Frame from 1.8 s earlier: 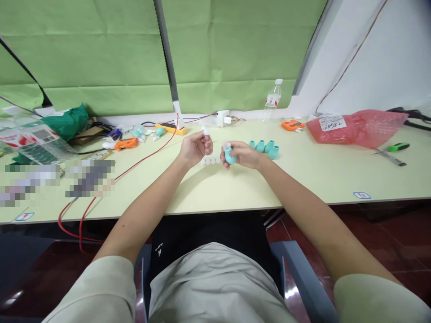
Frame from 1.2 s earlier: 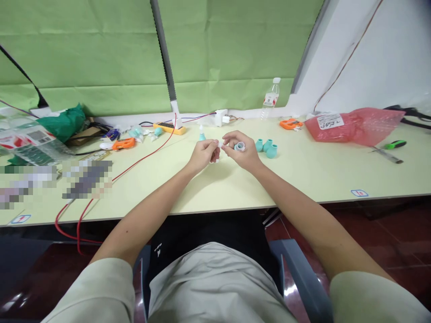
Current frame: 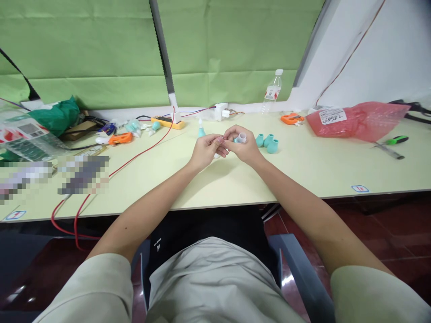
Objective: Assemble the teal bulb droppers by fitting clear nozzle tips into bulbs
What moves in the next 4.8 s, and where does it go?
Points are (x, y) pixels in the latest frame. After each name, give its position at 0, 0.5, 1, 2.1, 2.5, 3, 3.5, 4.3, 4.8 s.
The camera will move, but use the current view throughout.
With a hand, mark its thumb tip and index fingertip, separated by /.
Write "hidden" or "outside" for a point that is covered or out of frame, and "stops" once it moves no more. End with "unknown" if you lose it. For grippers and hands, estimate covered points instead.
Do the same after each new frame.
white nozzle tip: hidden hidden hidden (203, 129) (189, 143) (192, 154) (193, 156) (196, 156) (197, 156)
clear plastic collar: (242, 138) (242, 138) (242, 138) (241, 147) (239, 148) (240, 144) (232, 146) (236, 145) (236, 143)
left hand: (227, 136)/(227, 142) (228, 135)/(227, 141) (227, 134)/(226, 140) (206, 133)/(208, 127) (191, 149)/(190, 146) (191, 159)/(191, 156) (192, 161)/(191, 158) (195, 161)/(195, 159) (195, 162)/(196, 159)
right hand: (219, 141)/(226, 139) (220, 141)/(227, 139) (222, 140)/(225, 138) (247, 157)/(245, 157) (245, 158)/(242, 153) (242, 151)/(238, 151) (231, 150)/(233, 150) (238, 148)/(238, 148) (237, 146)/(237, 147)

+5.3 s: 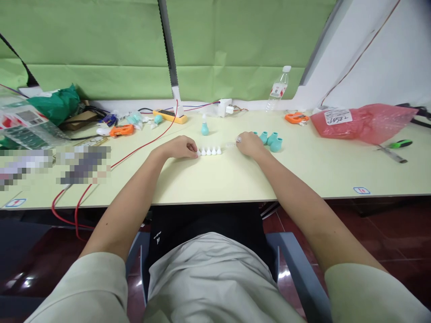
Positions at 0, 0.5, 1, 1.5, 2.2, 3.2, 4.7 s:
clear plastic collar: (238, 140) (238, 139) (239, 139) (240, 135) (218, 144) (218, 147) (217, 144)
left hand: (196, 158)/(196, 154) (196, 158)/(196, 154) (195, 147)/(194, 151) (194, 141)/(195, 143) (219, 146)/(222, 140) (215, 145)/(218, 145) (215, 147)/(211, 139)
right hand: (239, 143)/(239, 143) (239, 143)/(239, 143) (239, 144)/(239, 144) (237, 141)/(238, 143) (220, 157)/(220, 153) (221, 156)/(217, 153) (220, 153)/(215, 141)

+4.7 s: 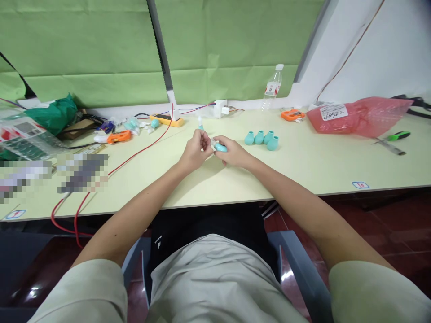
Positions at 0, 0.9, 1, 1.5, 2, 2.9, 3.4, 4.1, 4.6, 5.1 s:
teal rubber bulb: (221, 148) (220, 148) (220, 148) (227, 143) (227, 142) hidden hidden hidden hidden (237, 140)
clear plastic collar: (213, 145) (214, 144) (214, 144) (220, 138) (226, 132) hidden hidden hidden hidden hidden
left hand: (211, 149)/(207, 141) (210, 145)/(211, 144) (210, 145)/(210, 145) (211, 144)/(209, 144) (218, 144)/(213, 145) (182, 133)/(182, 135) (182, 133)/(183, 136) stops
right hand: (217, 154)/(211, 143) (216, 152)/(211, 144) (216, 152)/(210, 144) (219, 145)/(212, 140) (216, 144)/(215, 143) (239, 147)/(234, 146) (238, 146)/(237, 148) (237, 146)/(236, 147) (237, 145)/(236, 147) (232, 141)/(230, 142)

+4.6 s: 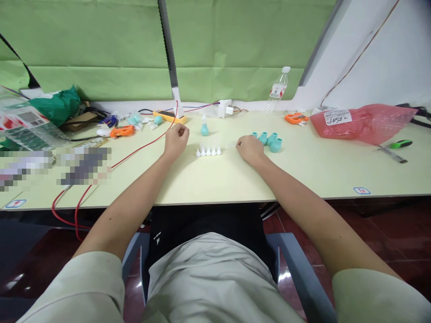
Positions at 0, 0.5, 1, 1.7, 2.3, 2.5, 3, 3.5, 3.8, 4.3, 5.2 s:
teal rubber bulb: hidden (241, 140) (226, 146) (225, 147) (233, 138) (231, 141) (230, 141) (229, 143) (229, 142) (229, 142) (273, 121)
clear plastic collar: hidden hidden (218, 144) (216, 144) (187, 130) (195, 143) (196, 145) stops
left hand: (186, 131)/(188, 134) (189, 132)/(190, 134) (218, 151)/(219, 140) (219, 144)/(219, 143) (193, 134)/(192, 129) (193, 147)/(196, 142) (195, 152)/(200, 143) (195, 153)/(200, 144) (195, 153)/(201, 144) (195, 153)/(201, 144) (189, 147)/(193, 138)
right hand: (240, 145)/(238, 147) (236, 140)/(233, 142) (219, 154)/(219, 142) (222, 151)/(220, 152) (230, 140)/(226, 135) (228, 143)/(224, 138) (226, 145)/(222, 140) (225, 146)/(221, 141) (224, 146)/(221, 141) (225, 146)/(221, 142) (270, 122)/(269, 117)

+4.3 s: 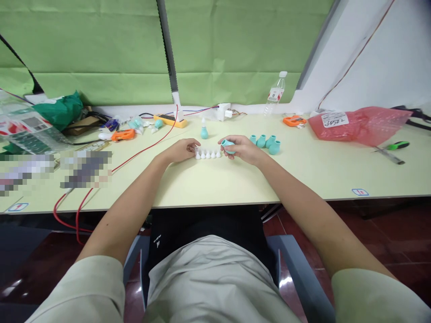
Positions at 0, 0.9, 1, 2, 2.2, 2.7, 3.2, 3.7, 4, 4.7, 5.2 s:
teal rubber bulb: (228, 145) (271, 125) (270, 134) (265, 148) stops
teal rubber bulb: (204, 134) (204, 134) (204, 134) (204, 134) (204, 134) (204, 134) (204, 134) (204, 134) (216, 120) (227, 135) (232, 139)
white nozzle tip: (203, 123) (203, 123) (203, 123) (203, 123) (203, 123) (203, 123) (203, 123) (203, 121) (204, 116) (206, 127) (218, 136)
left hand: (195, 156)/(201, 147) (189, 150)/(193, 141) (189, 150)/(193, 142) (190, 149)/(194, 143) (191, 149)/(194, 143) (191, 149)/(194, 144) (190, 139)/(192, 136) (204, 126)/(207, 118) (205, 116)/(199, 113) (207, 128)/(203, 127) (219, 138)/(218, 134)
right hand: (224, 149)/(220, 145) (268, 125)/(267, 120) (268, 134)/(266, 130) (264, 147)/(265, 142) (265, 147)/(265, 142) (266, 148)/(265, 142) (264, 129)/(263, 131) (233, 140)/(233, 143) (228, 132)/(230, 126) (218, 137)/(227, 133) (219, 138)/(229, 139)

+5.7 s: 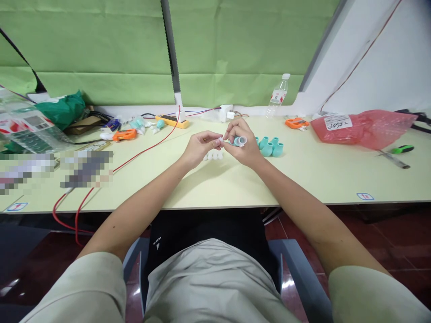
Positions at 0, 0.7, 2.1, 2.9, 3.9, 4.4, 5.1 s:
teal rubber bulb: (238, 142) (239, 141) (239, 140) (239, 138) (240, 139) (249, 132) hidden
white nozzle tip: (221, 140) (222, 139) (221, 138) (220, 139) (221, 139) (214, 137) (192, 153)
left hand: (223, 142)/(222, 139) (224, 142)/(222, 139) (224, 140)/(222, 137) (224, 140)/(221, 138) (225, 142)/(223, 140) (220, 136)/(217, 133) (188, 156)/(193, 154)
right hand: (221, 143)/(234, 144) (221, 141)/(235, 144) (224, 139)/(229, 140) (222, 139)/(223, 139) (224, 142)/(227, 142) (235, 139)/(236, 136) (242, 149)/(243, 150)

